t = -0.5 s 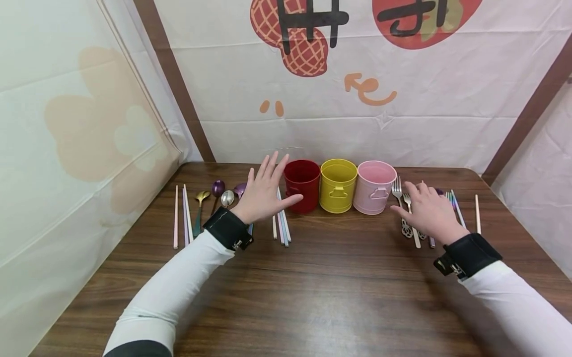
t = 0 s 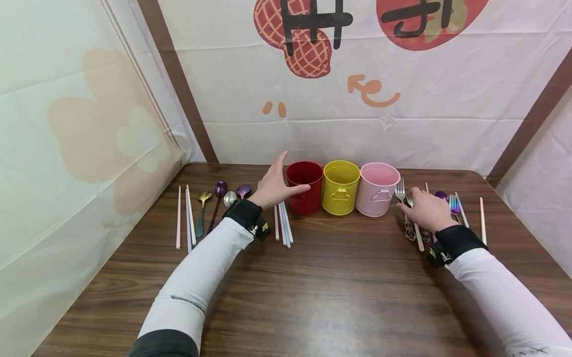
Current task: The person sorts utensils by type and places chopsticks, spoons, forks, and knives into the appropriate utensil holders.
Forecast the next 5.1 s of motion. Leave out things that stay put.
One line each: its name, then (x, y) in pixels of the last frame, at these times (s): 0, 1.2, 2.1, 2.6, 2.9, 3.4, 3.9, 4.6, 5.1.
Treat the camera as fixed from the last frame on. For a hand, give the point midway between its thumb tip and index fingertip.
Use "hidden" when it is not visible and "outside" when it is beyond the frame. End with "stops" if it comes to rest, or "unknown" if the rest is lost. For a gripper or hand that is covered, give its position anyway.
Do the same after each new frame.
silver fork with ornate handle: (405, 209) (404, 206) (423, 164) (410, 116) (376, 118) (334, 138) (325, 154) (309, 166) (296, 169)
right hand: (392, 200) (392, 213) (409, 162) (393, 121) (358, 125) (318, 143) (310, 163) (307, 168) (344, 149)

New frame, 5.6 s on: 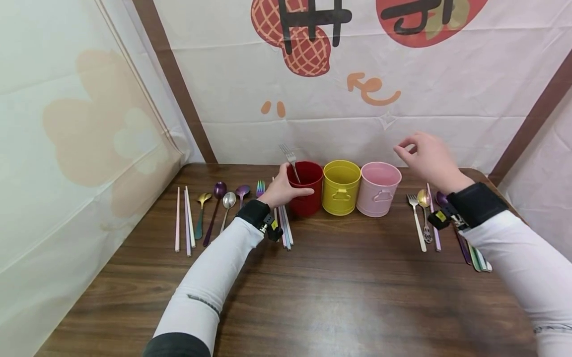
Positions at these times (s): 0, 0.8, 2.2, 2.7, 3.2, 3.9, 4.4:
fork with cream handle: (417, 222) (417, 222) (411, 221) (414, 222) (411, 216) (411, 217) (419, 191)
right hand: (385, 149) (404, 199) (398, 221) (402, 219) (400, 214) (401, 212) (406, 188)

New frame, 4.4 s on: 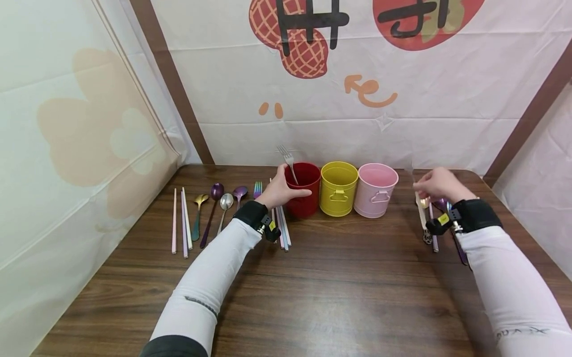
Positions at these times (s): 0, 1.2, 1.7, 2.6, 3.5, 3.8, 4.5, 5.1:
fork with cream handle: (416, 192) (334, 136) (313, 168) (296, 168) stops
left hand: (288, 178) (288, 178) (289, 178) (289, 178) (285, 174) (288, 161) (328, 171) (327, 172)
right hand: (403, 189) (319, 141) (301, 170) (302, 171) (363, 153) (395, 162) (413, 212) (411, 216)

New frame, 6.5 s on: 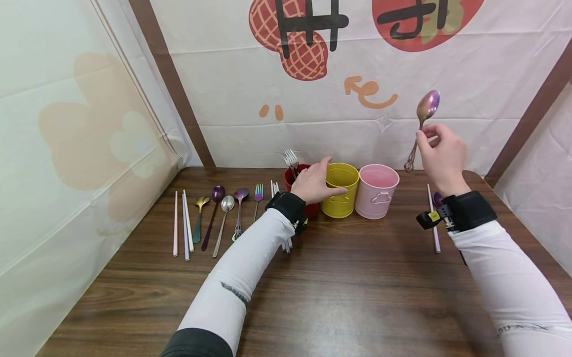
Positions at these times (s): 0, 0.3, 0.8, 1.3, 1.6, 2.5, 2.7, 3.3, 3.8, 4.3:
iridescent gold spoon with ornate handle: (420, 133) (399, 129) (364, 154) (350, 173) (340, 175) stops
large dark purple spoon: (440, 201) (440, 201) (440, 201) (440, 201) (440, 201) (440, 201) (440, 201) (440, 201) (453, 224) (449, 220)
right hand: (407, 131) (387, 130) (351, 156) (340, 175) (340, 176) (387, 168) (412, 180) (437, 224) stops

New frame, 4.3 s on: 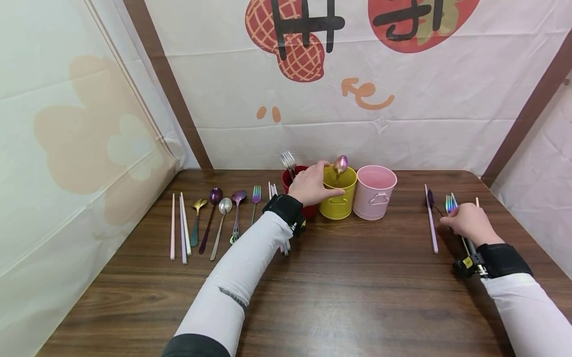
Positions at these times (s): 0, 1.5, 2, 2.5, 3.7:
large dark purple spoon: (445, 220) (390, 131) (361, 158) (354, 170) (343, 160)
right hand: (432, 224) (371, 139) (348, 161) (341, 177) (355, 171)

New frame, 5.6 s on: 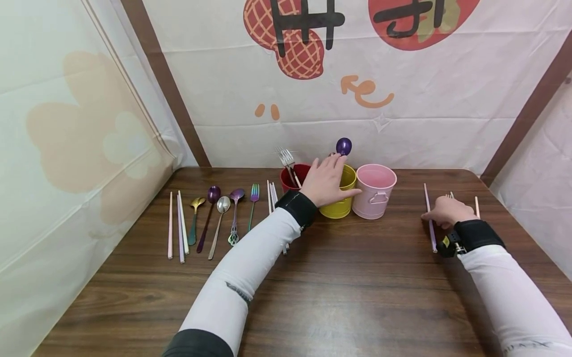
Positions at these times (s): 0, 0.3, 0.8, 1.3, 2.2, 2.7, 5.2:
lilac chopstick: (430, 218) (429, 217) (428, 217) (438, 200) (450, 114) (410, 147) (381, 164)
left hand: (341, 174) (355, 177) stops
right hand: (416, 220) (416, 220) (416, 219) (422, 205) (423, 129) (389, 155) unknown

